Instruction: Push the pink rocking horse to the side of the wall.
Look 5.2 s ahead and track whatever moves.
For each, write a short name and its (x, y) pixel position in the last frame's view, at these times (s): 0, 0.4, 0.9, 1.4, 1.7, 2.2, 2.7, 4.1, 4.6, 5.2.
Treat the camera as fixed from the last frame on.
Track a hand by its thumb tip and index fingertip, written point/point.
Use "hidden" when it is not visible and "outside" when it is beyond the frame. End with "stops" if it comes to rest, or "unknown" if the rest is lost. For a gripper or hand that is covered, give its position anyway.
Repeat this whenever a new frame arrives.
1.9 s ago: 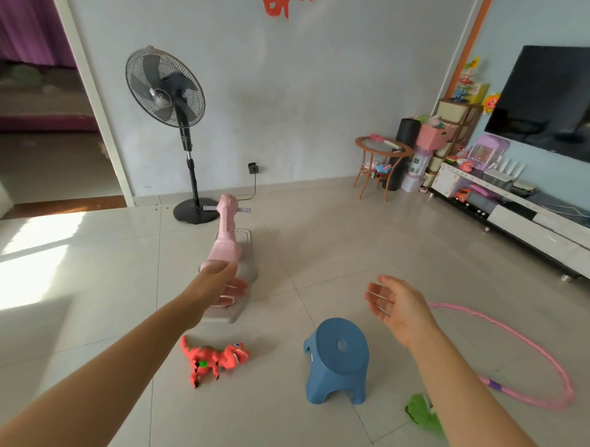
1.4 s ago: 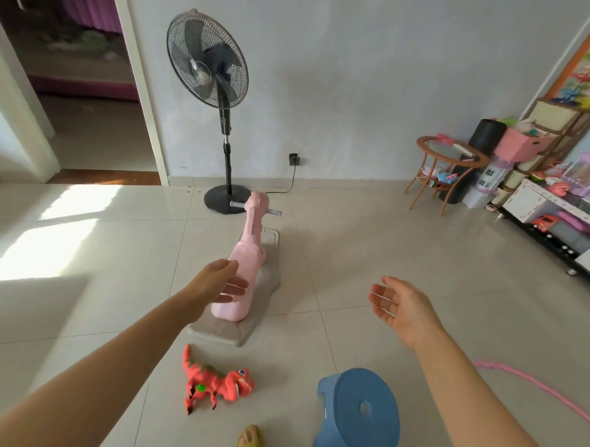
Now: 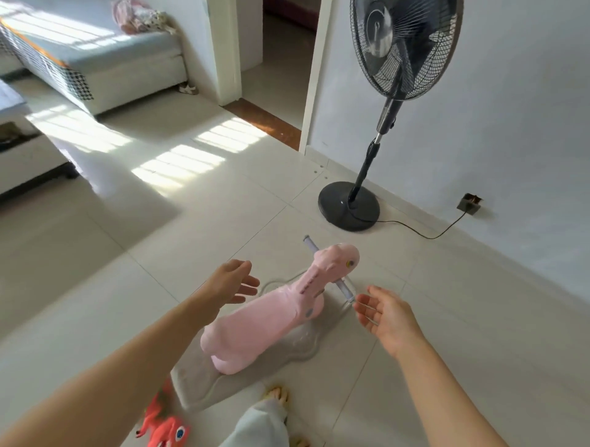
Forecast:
pink rocking horse: (275, 315) (275, 315) (275, 315) (279, 310) (282, 310) (291, 312) (325, 312) outside outside outside
left hand: (250, 262)/(255, 268) (271, 254)/(274, 261) (242, 317)/(228, 310) (234, 349)/(223, 313) (227, 355)/(229, 312) (224, 346)/(236, 311) (248, 309)/(273, 273) (551, 298)/(583, 292) outside outside
right hand: (367, 290)/(365, 290) (364, 262)/(364, 261) (308, 293)/(305, 281) (304, 285)/(295, 276) (305, 288)/(301, 282) (333, 309)/(325, 303) (372, 300)/(368, 293) outside outside outside

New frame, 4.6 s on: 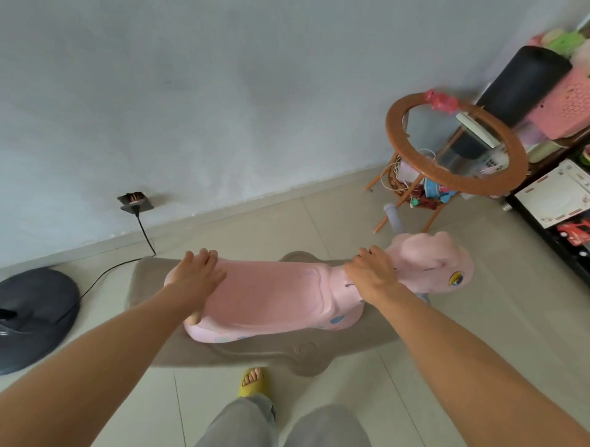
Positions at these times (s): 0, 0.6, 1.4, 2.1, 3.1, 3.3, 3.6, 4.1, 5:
pink rocking horse: (300, 297) (331, 217) (310, 197) (317, 197) (330, 194) stops
left hand: (190, 309)/(220, 268) (260, 231)/(269, 199) (260, 205)/(263, 182) (281, 205)/(281, 185) (292, 201)/(293, 182) (295, 203)/(293, 181) (298, 196)/(292, 174) (313, 176)/(302, 155) (353, 141)/(335, 119)
right hand: (347, 277)/(351, 272) (370, 192)/(366, 192) (339, 175)/(336, 177) (342, 177)/(339, 178) (354, 171)/(350, 172) (355, 173)/(351, 174) (358, 172)/(348, 162) (379, 172)/(366, 157) (412, 144)/(401, 130)

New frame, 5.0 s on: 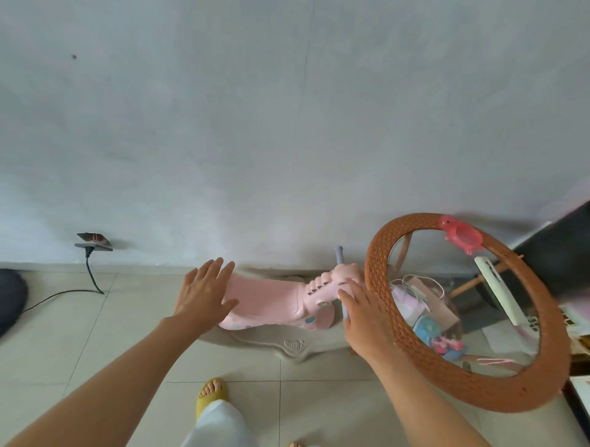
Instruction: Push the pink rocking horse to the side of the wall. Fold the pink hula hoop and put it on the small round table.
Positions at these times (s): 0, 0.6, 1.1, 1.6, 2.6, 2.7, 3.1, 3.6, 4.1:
left hand: (241, 291)/(233, 253) (201, 399)/(169, 354) outside unknown
right hand: (344, 311)/(338, 283) (311, 352)/(290, 323) outside unknown

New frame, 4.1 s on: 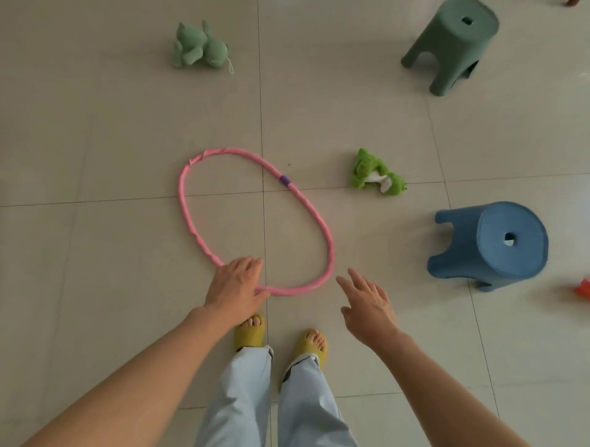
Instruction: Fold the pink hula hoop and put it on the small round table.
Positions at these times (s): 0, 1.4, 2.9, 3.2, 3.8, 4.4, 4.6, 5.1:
pink hula hoop: (256, 222) (258, 239) (285, 204) (312, 199) (330, 111) (262, 108) (229, 72) (185, 75)
left hand: (270, 284)/(263, 252) (274, 298)/(272, 293) outside unknown
right hand: (344, 302)/(335, 264) (310, 305)/(313, 287) (355, 144)/(397, 92) (465, 84)/(447, 109) unknown

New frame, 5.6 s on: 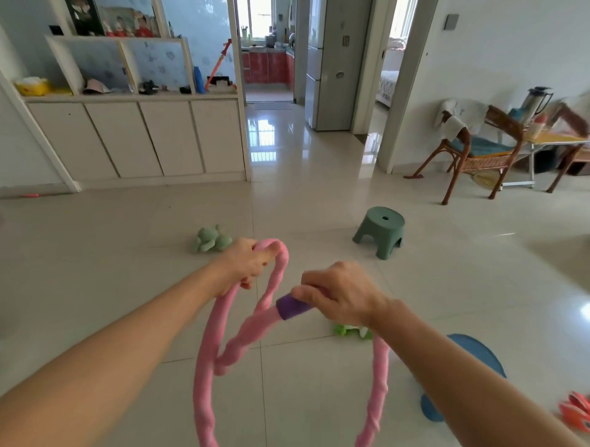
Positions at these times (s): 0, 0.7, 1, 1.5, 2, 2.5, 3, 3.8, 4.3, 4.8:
pink hula hoop: (286, 355) (286, 290) (281, 286) (271, 305) (291, 300) (270, 284) (291, 341) (266, 316) (298, 299) (316, 293)
left hand: (283, 240)/(271, 260) (292, 256)/(294, 249) (287, 228)/(273, 220) (274, 261)/(268, 258) (312, 252)/(309, 268) (264, 217)/(265, 224) (224, 250)/(203, 247) (293, 261)/(291, 271) (297, 266)/(291, 247) (309, 251)/(305, 248)
right hand: (294, 287)/(308, 297) (354, 267)/(352, 251) (328, 298)/(340, 270) (352, 235)/(342, 257) (336, 205)/(320, 219) (306, 322)/(305, 322) (355, 307)/(340, 301) (271, 269)/(282, 239) (324, 313)/(330, 305) (350, 299)/(347, 293)

